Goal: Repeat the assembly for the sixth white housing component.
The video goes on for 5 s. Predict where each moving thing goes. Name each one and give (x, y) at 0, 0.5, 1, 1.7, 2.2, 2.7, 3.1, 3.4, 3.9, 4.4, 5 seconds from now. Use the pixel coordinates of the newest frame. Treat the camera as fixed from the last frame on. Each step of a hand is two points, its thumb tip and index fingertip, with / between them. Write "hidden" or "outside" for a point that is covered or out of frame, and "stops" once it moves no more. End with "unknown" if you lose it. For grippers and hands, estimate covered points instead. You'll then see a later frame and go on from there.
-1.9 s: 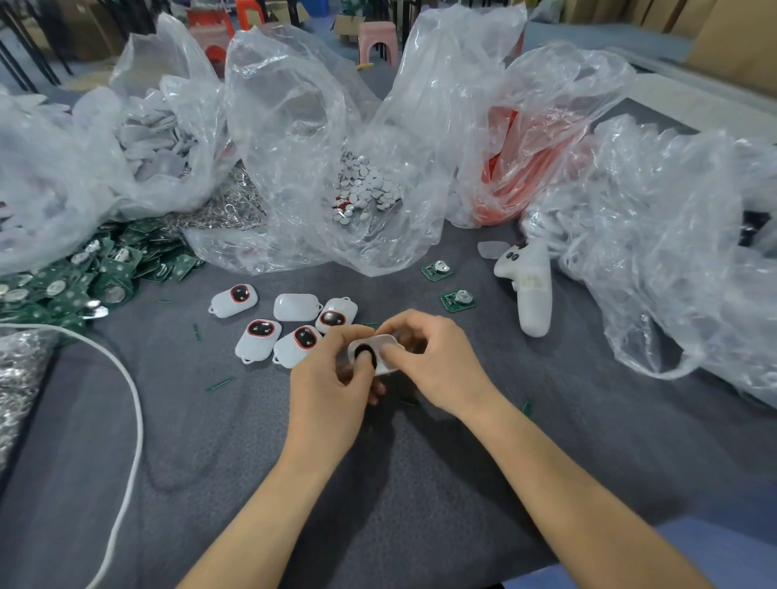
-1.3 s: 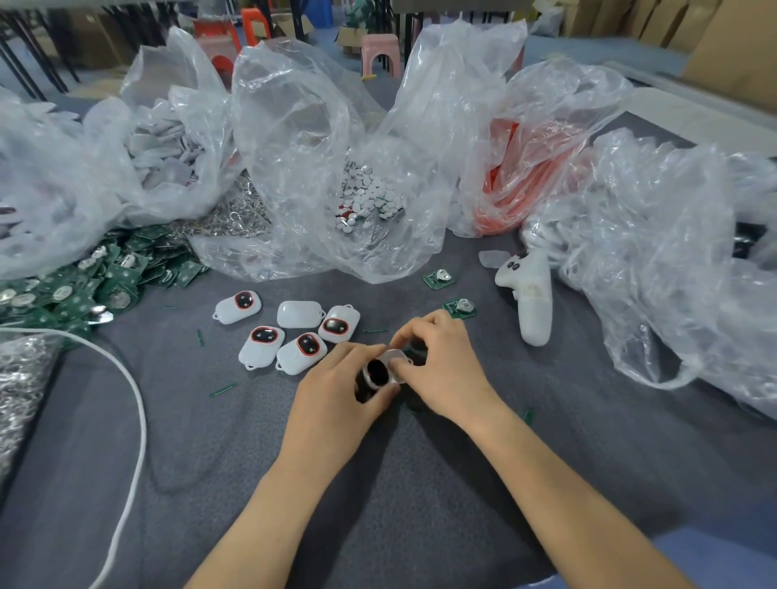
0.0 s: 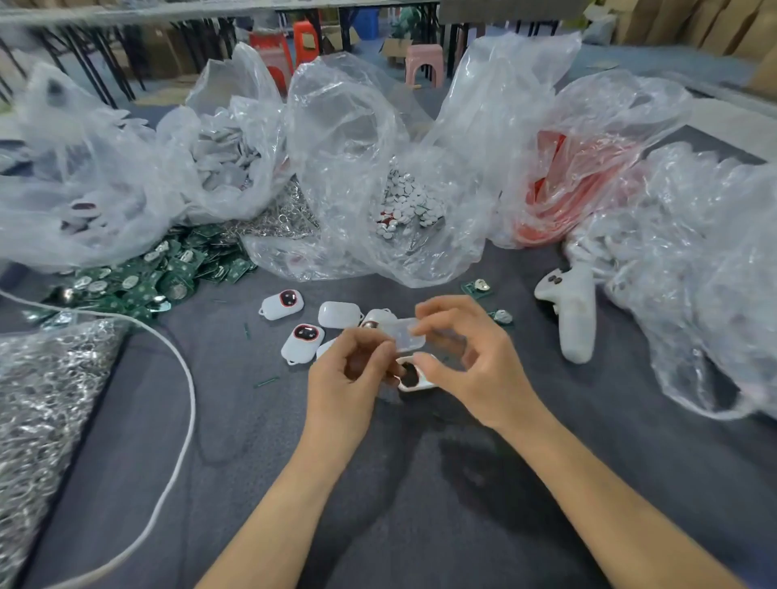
translucent plastic insert: (402, 334) (417, 337) (421, 340) (414, 352) (428, 368) (424, 379) stops
left hand: (388, 346)/(393, 350) (399, 353)/(391, 321) (385, 350)/(394, 325) (403, 352)/(397, 354) (412, 392)/(415, 328) (422, 396)/(418, 328) (425, 399)/(419, 329) (425, 400)/(418, 354) (424, 399)/(414, 375) (426, 398)/(417, 377) (424, 399)/(411, 386)
right hand: (413, 357)/(412, 337) (436, 338)/(437, 313) (439, 338)/(437, 326) (419, 351)/(420, 344) (432, 353)/(431, 351) (426, 357)/(426, 359) (426, 361)/(425, 361) (424, 368)/(425, 362) (439, 368)/(429, 360) (430, 366)/(429, 361) (417, 372)/(425, 364)

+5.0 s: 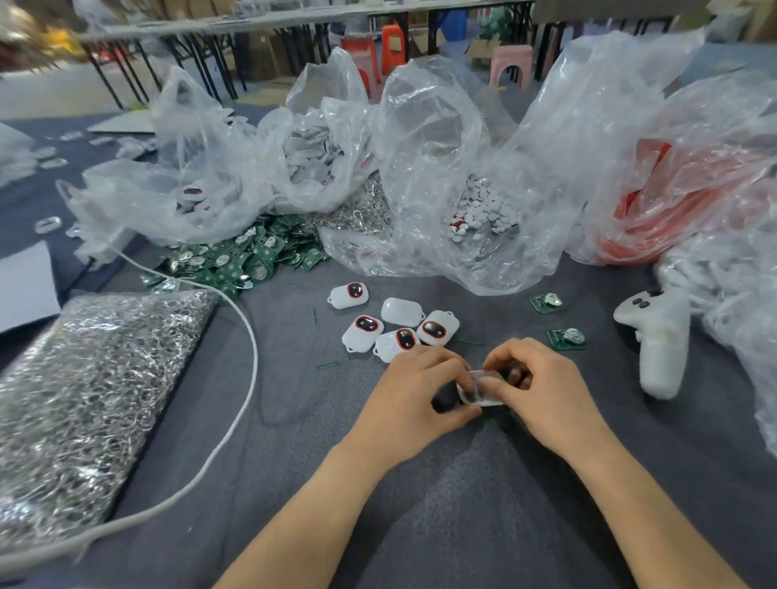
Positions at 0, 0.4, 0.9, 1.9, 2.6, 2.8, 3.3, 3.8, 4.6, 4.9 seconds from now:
green circuit board with coin cell: hidden hidden hidden (473, 345) (484, 313) (511, 333) (505, 330) (498, 328) (549, 350) (540, 358)
left hand: (479, 408)/(467, 393) (372, 306)/(379, 285) (253, 261)/(258, 257) (461, 345)/(476, 314) (457, 341)/(469, 325) (480, 368)/(480, 352) (489, 390)/(484, 371) (483, 389)/(483, 374) (469, 411)/(493, 365) (465, 402)/(489, 350)
right hand: (474, 380)/(484, 373) (474, 374)/(486, 377) (487, 361)/(492, 369) (496, 351)/(496, 327) (493, 311)/(488, 302) (512, 330)/(508, 324) (502, 344)/(503, 319) (496, 338)/(503, 316) (541, 352)/(529, 329) (541, 362)/(547, 345)

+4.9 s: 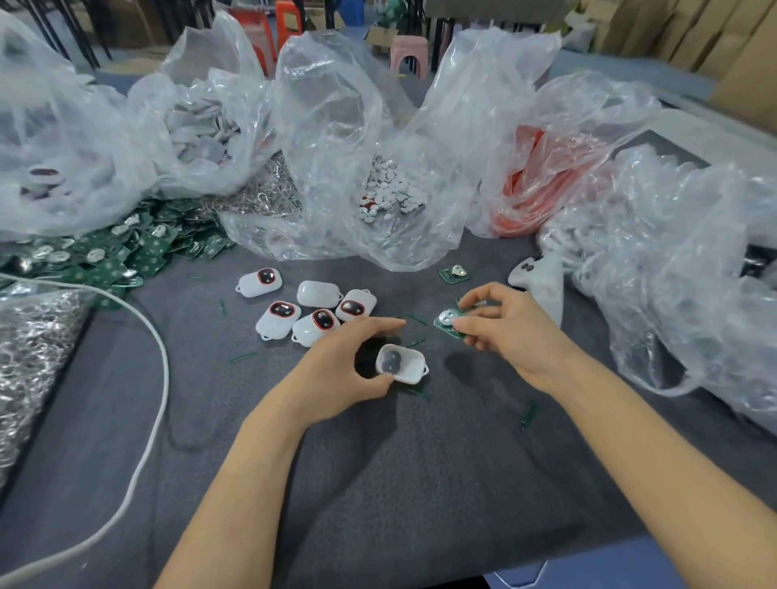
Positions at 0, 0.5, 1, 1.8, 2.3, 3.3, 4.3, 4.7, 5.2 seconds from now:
white housing shell with loop: (402, 364) (408, 354) (409, 358) (414, 359) (416, 360) (411, 363) (412, 361) (414, 359) (397, 349)
green circuit board with coin cell: (450, 322) (439, 327) (431, 352) (419, 349) (416, 357) (413, 360) (415, 357) (417, 354) (397, 346)
left hand: (387, 373)/(406, 320) (399, 369)/(410, 314) (387, 340)/(393, 304) (420, 377)/(414, 306) (422, 377)/(417, 306) (425, 379)/(408, 350) (425, 377)/(404, 356) (421, 358)/(406, 355) (396, 348)/(389, 309)
right hand: (451, 325)/(456, 309) (444, 326)/(437, 311) (436, 345)/(432, 336) (425, 332)/(424, 331) (422, 338)/(419, 336) (422, 339)/(425, 342) (422, 341)/(424, 340) (422, 341)/(424, 338) (407, 344)/(399, 330)

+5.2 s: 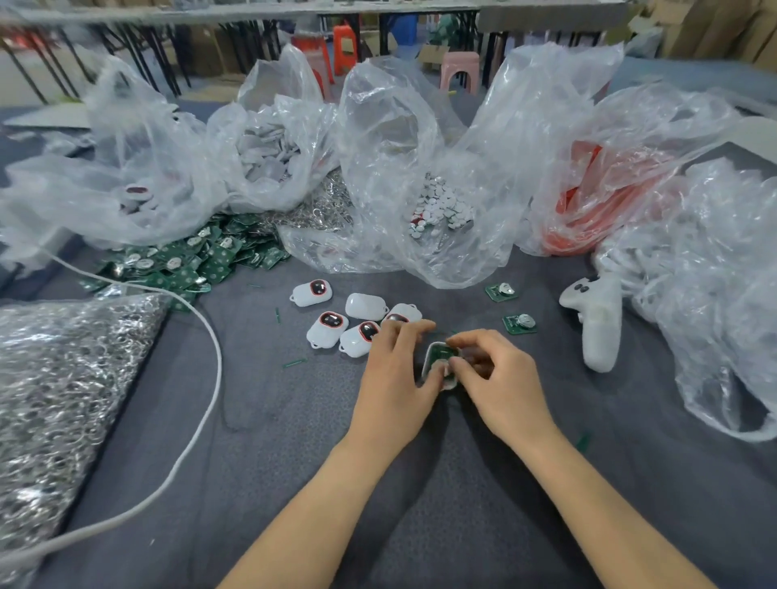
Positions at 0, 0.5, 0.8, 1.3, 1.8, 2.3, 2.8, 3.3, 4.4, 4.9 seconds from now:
white housing shell with loop: (441, 366) (422, 359) (420, 358) (419, 359) (418, 359) (418, 361) stops
green circuit board with coin cell: (441, 363) (421, 356) (419, 356) (419, 357) stops
left hand: (440, 365)/(434, 325) (318, 277)/(311, 245) (268, 263)/(268, 252) (272, 232)/(270, 235) (274, 188)/(270, 192) (267, 215)/(276, 186) (274, 193)/(276, 199) (279, 178)/(274, 177) (352, 341)/(365, 316) (457, 358)/(442, 328)
right hand: (451, 361)/(444, 347) (419, 358)/(417, 345) (417, 356)/(418, 343) (420, 353)/(416, 345) (425, 346)/(419, 346) (426, 347)/(419, 347) (427, 346)/(419, 346) (424, 345)/(419, 347) (444, 330)/(444, 318) (457, 330)/(446, 316)

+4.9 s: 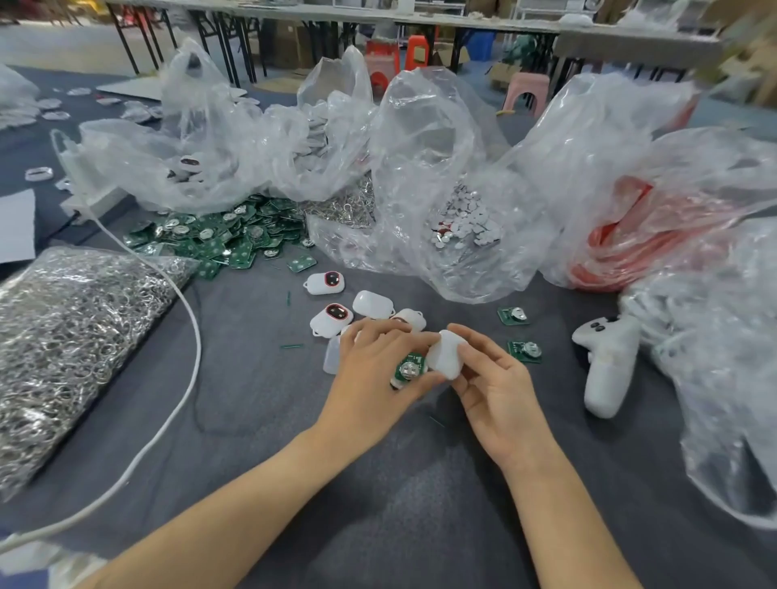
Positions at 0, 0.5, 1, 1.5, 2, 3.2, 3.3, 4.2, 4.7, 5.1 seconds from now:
white housing shell with loop: (409, 370) (411, 370) (411, 370) (404, 371) (410, 370) (412, 370) (420, 351) (424, 344) (413, 330) (415, 339)
white back cover: (446, 355) (463, 341) (471, 373) (410, 360) (412, 365) (412, 362) (420, 345) (424, 338) (415, 329) (416, 336)
left hand: (446, 370)/(439, 338) (443, 389)/(408, 329) (417, 384)/(411, 319) (404, 384)/(398, 311) (409, 378)/(401, 310) (409, 370)/(411, 350) (414, 348)/(413, 339) (421, 322)/(424, 332) (398, 312)/(403, 325) (416, 326)/(418, 325)
right hand: (454, 343)/(445, 327) (469, 343)/(468, 322) (466, 391)/(462, 357) (408, 375)/(405, 342) (406, 382)/(405, 352) (406, 364)/(409, 354) (420, 351)/(420, 339) (419, 339)/(426, 337) (422, 333)/(427, 316) (429, 338)/(436, 335)

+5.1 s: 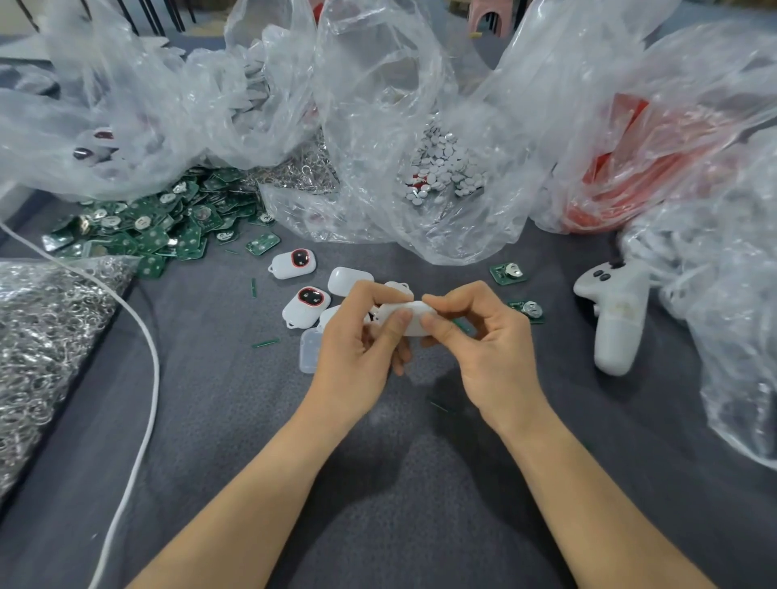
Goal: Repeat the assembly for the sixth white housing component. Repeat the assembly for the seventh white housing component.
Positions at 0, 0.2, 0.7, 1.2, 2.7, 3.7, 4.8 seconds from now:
white housing shell with loop: (404, 321) (404, 319) (414, 324) (417, 323) (340, 296) hidden (340, 300)
left hand: (404, 307)/(406, 305) (398, 300)/(401, 305) (405, 312)/(413, 303) (405, 309)/(407, 309) (361, 315)/(336, 273) (413, 296)/(408, 271) (471, 308)/(499, 294)
right hand: (421, 317)/(427, 313) (419, 312)/(418, 298) (415, 308)/(421, 292) (418, 307)/(424, 294) (459, 291)/(447, 285) (463, 293)/(451, 297) outside

